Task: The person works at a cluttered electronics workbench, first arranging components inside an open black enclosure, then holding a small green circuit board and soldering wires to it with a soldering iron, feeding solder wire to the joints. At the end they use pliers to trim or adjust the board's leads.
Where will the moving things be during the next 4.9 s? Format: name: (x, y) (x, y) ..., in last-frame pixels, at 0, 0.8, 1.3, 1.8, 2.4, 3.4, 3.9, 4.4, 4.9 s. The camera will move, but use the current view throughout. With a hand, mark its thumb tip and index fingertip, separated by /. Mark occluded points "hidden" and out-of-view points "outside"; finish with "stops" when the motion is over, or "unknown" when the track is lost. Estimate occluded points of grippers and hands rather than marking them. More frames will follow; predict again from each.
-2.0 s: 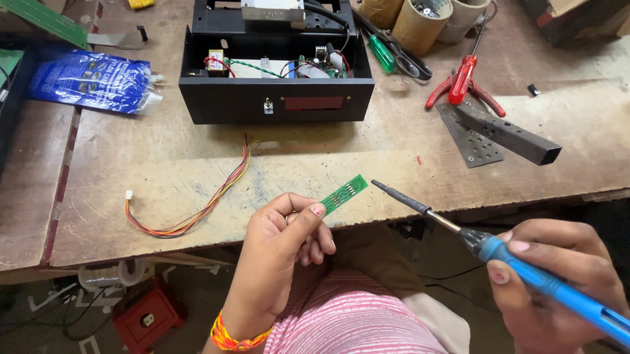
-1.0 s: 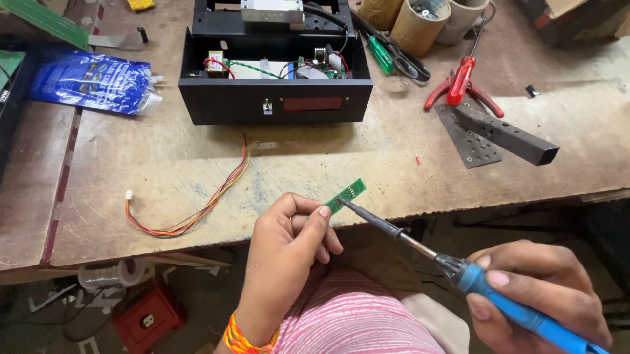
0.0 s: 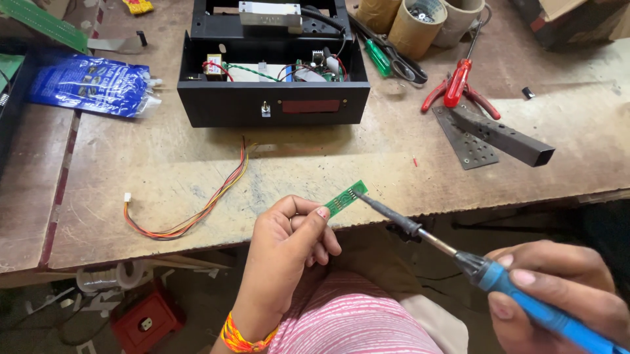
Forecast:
small green circuit board: (343, 200) (344, 201) (347, 201) (347, 201) (343, 202) (347, 202) (349, 203) (350, 196) (387, 206)
blue-handled soldering iron: (500, 280) (508, 275) (485, 286) (483, 288) (481, 291) (478, 296) (542, 254) outside (577, 177)
left hand: (323, 211)/(328, 216) (326, 211)/(329, 217) (329, 213)/(332, 218) (326, 213)/(329, 218) (327, 215)/(329, 219) (326, 214)/(330, 218) (328, 214)/(332, 219) (329, 207)/(334, 198) (369, 216)/(377, 212)
right hand: (489, 283)/(530, 273) (490, 272)/(533, 263) (465, 290)/(506, 277) (465, 295)/(505, 279) (464, 297)/(504, 283) (458, 298)/(499, 284) (542, 259)/(573, 252) outside (449, 203)/(450, 190)

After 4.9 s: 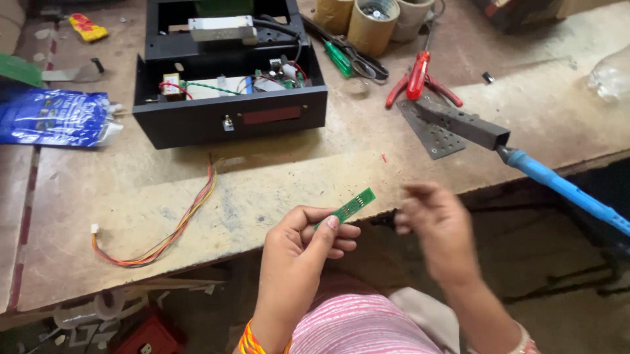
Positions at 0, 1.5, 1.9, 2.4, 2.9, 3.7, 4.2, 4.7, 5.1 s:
small green circuit board: (349, 208) (350, 219) (341, 222) (323, 222) (313, 198) (317, 193) (319, 189) stops
thin silver solder wire: hidden hidden hidden hidden hidden hidden hidden (238, 292) (184, 281)
left hand: (332, 220)/(341, 216) (326, 231)/(338, 228) (328, 231)/(334, 230) (306, 225)/(316, 231) (297, 192)/(300, 192) (316, 191)/(298, 166) (131, 336)/(84, 352) (289, 280)/(300, 271) (274, 250)/(268, 225)
right hand: (413, 198)/(414, 185) (360, 216)/(351, 192) (350, 224)/(344, 194) (357, 205)/(331, 191) (342, 205)/(338, 201) (329, 200)/(320, 179) (336, 194)/(333, 180) (309, 267)/(294, 238) (316, 257)/(305, 261)

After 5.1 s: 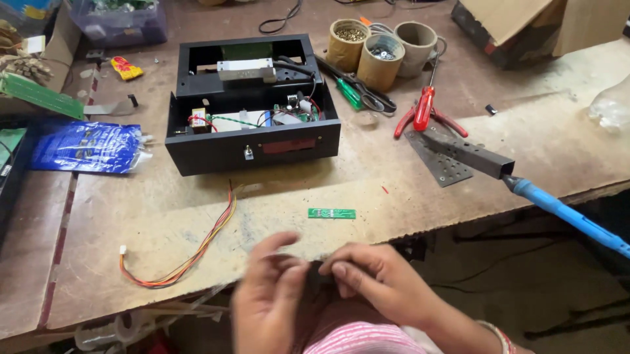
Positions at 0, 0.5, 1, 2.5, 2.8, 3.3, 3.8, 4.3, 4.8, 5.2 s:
blue-handled soldering iron: (528, 190) (528, 190) (528, 190) (566, 200) (454, 175) (436, 171) (424, 174) (415, 186) (415, 178) (413, 180)
thin silver solder wire: (212, 294) (243, 236) (243, 234) (234, 227) (238, 210) (247, 232) (255, 233) (259, 236) stops
left hand: (295, 268)/(289, 243) (324, 247)/(326, 241) (309, 222)/(307, 217) (296, 202)/(293, 202) (289, 191)/(287, 189) (301, 194)/(295, 195) stops
right hand: (335, 275)/(324, 279) (340, 251)/(335, 262) (374, 241)/(365, 245) (570, 227)/(565, 221) (468, 185)/(463, 179) (460, 181)/(454, 182) (444, 186)/(447, 182) (437, 196)/(446, 193) (435, 185)/(438, 185) (435, 190)/(438, 187)

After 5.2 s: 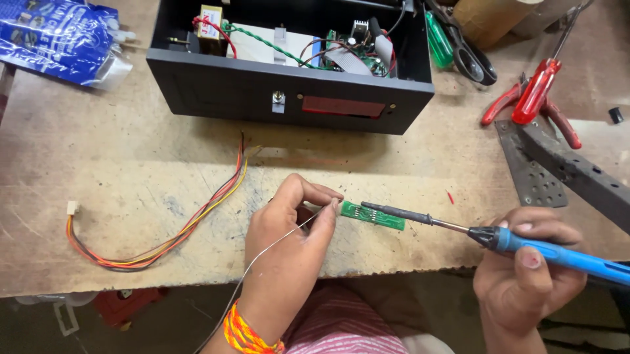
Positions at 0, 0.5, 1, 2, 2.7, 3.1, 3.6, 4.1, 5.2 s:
thin silver solder wire: (255, 259) (256, 256) (261, 260) (260, 263) (273, 277) (268, 277) (273, 280) stops

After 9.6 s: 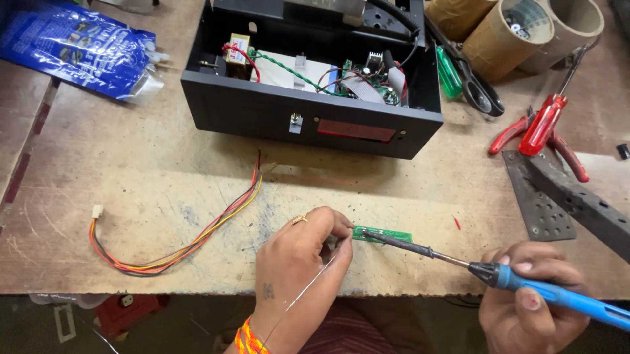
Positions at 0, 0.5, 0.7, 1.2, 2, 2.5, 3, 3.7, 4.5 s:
right hand: (526, 292)/(525, 279) (525, 295)/(525, 280) (535, 291)/(533, 283) (529, 292)/(528, 282) (525, 289)/(527, 278) (533, 289)/(531, 283) (527, 288)/(528, 277) (530, 290)/(529, 283) (519, 294)/(528, 293)

